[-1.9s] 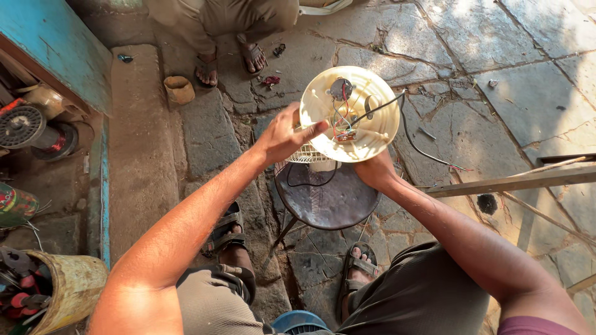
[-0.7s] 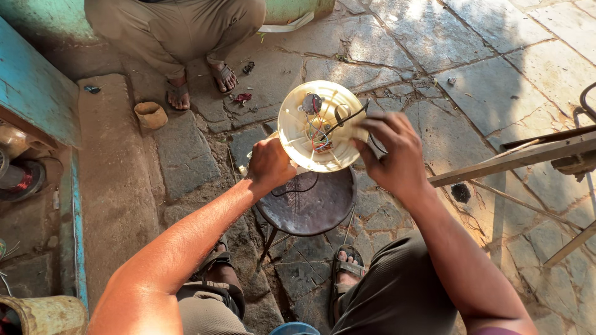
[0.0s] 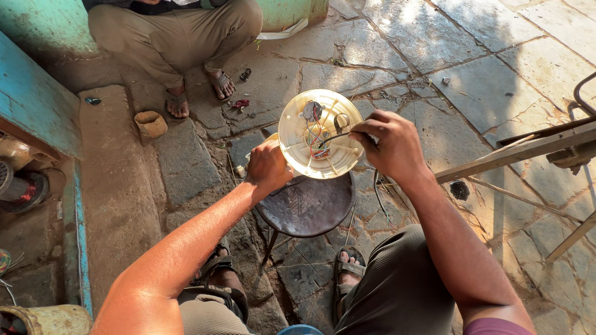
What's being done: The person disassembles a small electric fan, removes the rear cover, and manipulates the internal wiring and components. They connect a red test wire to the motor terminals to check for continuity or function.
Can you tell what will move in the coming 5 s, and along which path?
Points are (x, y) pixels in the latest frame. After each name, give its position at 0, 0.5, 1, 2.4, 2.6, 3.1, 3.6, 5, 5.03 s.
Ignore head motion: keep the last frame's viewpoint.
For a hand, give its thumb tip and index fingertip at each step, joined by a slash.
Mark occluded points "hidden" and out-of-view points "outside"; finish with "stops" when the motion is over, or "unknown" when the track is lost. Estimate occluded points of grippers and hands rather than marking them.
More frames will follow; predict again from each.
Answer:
small cream electric fan: (319, 136) (323, 136) (320, 135) (313, 138) (314, 138) (315, 143) (314, 147) (321, 172) (320, 175)
black power cord: (352, 133) (386, 110) (384, 102) (323, 111) (324, 110) (324, 120) (330, 118) (364, 125) (365, 126)
left hand: (294, 164)/(292, 153) (289, 155)/(292, 146) (290, 147)/(287, 144) (290, 151)/(281, 150) (289, 151)/(281, 150) (289, 154)/(282, 153) (288, 156)/(284, 152) (304, 173)/(301, 174) (304, 175)/(301, 175)
right hand: (353, 133)/(355, 129) (394, 111)/(398, 110) (363, 160)/(363, 160) (295, 176)/(277, 157) (296, 165)/(274, 153) (283, 169)/(257, 166) (318, 169)/(325, 160) (357, 134)/(357, 134) (357, 136)/(357, 136)

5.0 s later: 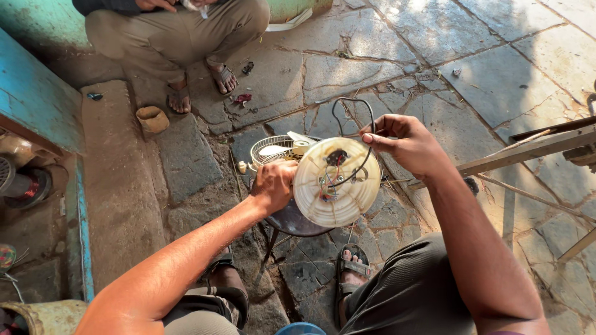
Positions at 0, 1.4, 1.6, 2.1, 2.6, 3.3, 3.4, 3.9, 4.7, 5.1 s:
small cream electric fan: (324, 176) (293, 194) (296, 193) stops
black power cord: (372, 126) (345, 222) (343, 245) (352, 257) (327, 252) (330, 265) (334, 263) (314, 259) (324, 274) (318, 282)
left hand: (307, 176)/(304, 176) (273, 239)/(276, 233) (269, 239)/(267, 237) (285, 242)/(285, 236) (290, 238)/(290, 232) (288, 243)/(285, 238) (285, 244)/(284, 237) (274, 237)/(275, 231) (301, 273)/(306, 265) (281, 273)/(282, 265)
right hand: (364, 137)/(364, 136) (355, 256)/(368, 231) (344, 284)/(345, 247) (335, 278)/(352, 274) (330, 262)/(330, 252) (327, 272)/(324, 269) (331, 267)/(330, 265) (313, 261)/(313, 256) (332, 285)/(329, 275) (340, 289)/(333, 279)

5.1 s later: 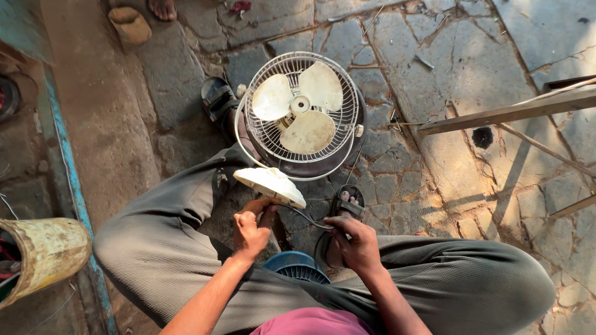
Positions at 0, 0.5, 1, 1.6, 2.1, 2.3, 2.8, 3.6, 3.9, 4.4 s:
black power cord: (312, 221) (300, 228) (293, 227) (292, 228) (294, 226) (296, 224) (294, 229) (298, 214) (295, 219) (294, 222)
left hand: (275, 209)/(277, 202) (278, 239)/(288, 223) (287, 249)/(295, 234) (279, 228)/(279, 214) (280, 249)/(291, 230) (296, 244)/(290, 225) (295, 243)/(297, 221) (290, 237)/(288, 216) (297, 233)/(292, 221) (296, 235)/(292, 227)
right hand: (334, 229)/(328, 219) (308, 217)/(304, 212) (300, 220)/(299, 218) (300, 226)/(298, 220) (297, 230)/(296, 219) (295, 233)/(293, 217) (306, 231)/(313, 218) (339, 188)/(351, 189) (301, 220)/(297, 213) (303, 228)/(301, 223)

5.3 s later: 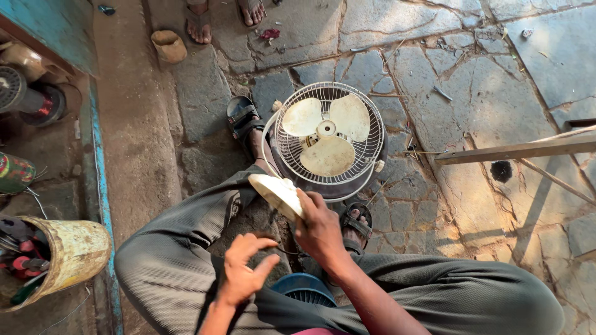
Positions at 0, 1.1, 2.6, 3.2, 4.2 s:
small cream electric fan: (320, 147) (340, 156) stops
black power cord: (287, 251) (287, 251) (287, 251) (287, 251) (363, 220)
left hand: (268, 253)/(268, 241) (290, 174)/(289, 171) (305, 183)/(315, 184) (288, 182)/(292, 181) (345, 229)/(338, 218)
right hand: (297, 216)/(299, 188) (368, 206)/(369, 188) (372, 207)/(372, 189) (375, 212)/(372, 194) (370, 197)/(367, 181)

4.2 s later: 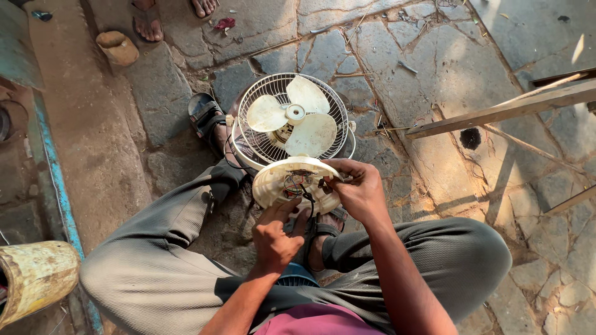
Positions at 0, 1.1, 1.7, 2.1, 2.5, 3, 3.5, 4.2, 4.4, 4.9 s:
small cream electric fan: (295, 141) (285, 140) (283, 130) (279, 117) (268, 106) (265, 111) (250, 123) (262, 123) (253, 123) (253, 123)
black power cord: (310, 203) (288, 169) (288, 169) (288, 169) (288, 169) (288, 169) (316, 174) (290, 155) (283, 157) (276, 146)
left hand: (303, 213)/(295, 204) (254, 162)/(258, 177) (260, 150)/(269, 175) (249, 130)/(260, 155) (234, 111)/(246, 144) (223, 134)/(245, 154) (323, 228)/(318, 202) (286, 187)/(283, 182) (289, 170)/(286, 161) (309, 170)/(302, 155)
right hand: (325, 179)/(321, 163) (320, 132)/(316, 117) (329, 119)/(325, 105) (327, 123)/(323, 98) (319, 90)/(308, 58) (312, 100)/(307, 65) (313, 111)/(302, 79) (322, 120)/(322, 77) (331, 119)/(334, 72) (313, 156)/(309, 137)

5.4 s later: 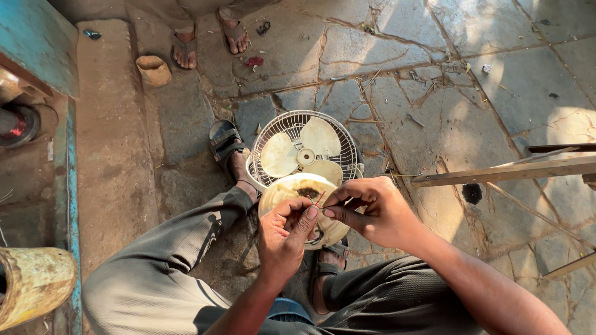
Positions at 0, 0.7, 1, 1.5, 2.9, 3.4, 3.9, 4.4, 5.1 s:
small cream electric fan: (304, 173) (304, 173) (304, 173) (304, 173) (304, 173) (304, 173) (304, 173) (303, 178) (301, 155)
black power cord: (317, 223) (303, 257) (306, 257) (298, 264) (309, 257) (299, 268) (307, 264) (291, 269) (286, 250)
left hand: (315, 210)/(317, 209) (300, 221)/(303, 221) (307, 231)/(310, 225) (303, 235)/(304, 233) (298, 224)/(295, 222) (316, 244)/(316, 242) (310, 275)/(301, 274) (251, 242)/(253, 238) (243, 235)/(251, 230)
right hand: (329, 214)/(329, 208) (336, 211)/(332, 202) (324, 230)/(316, 218) (330, 232)/(321, 218) (327, 233)/(321, 217) (325, 240)/(310, 225) (334, 267)/(328, 260) (305, 240)/(305, 209) (305, 215)/(299, 192)

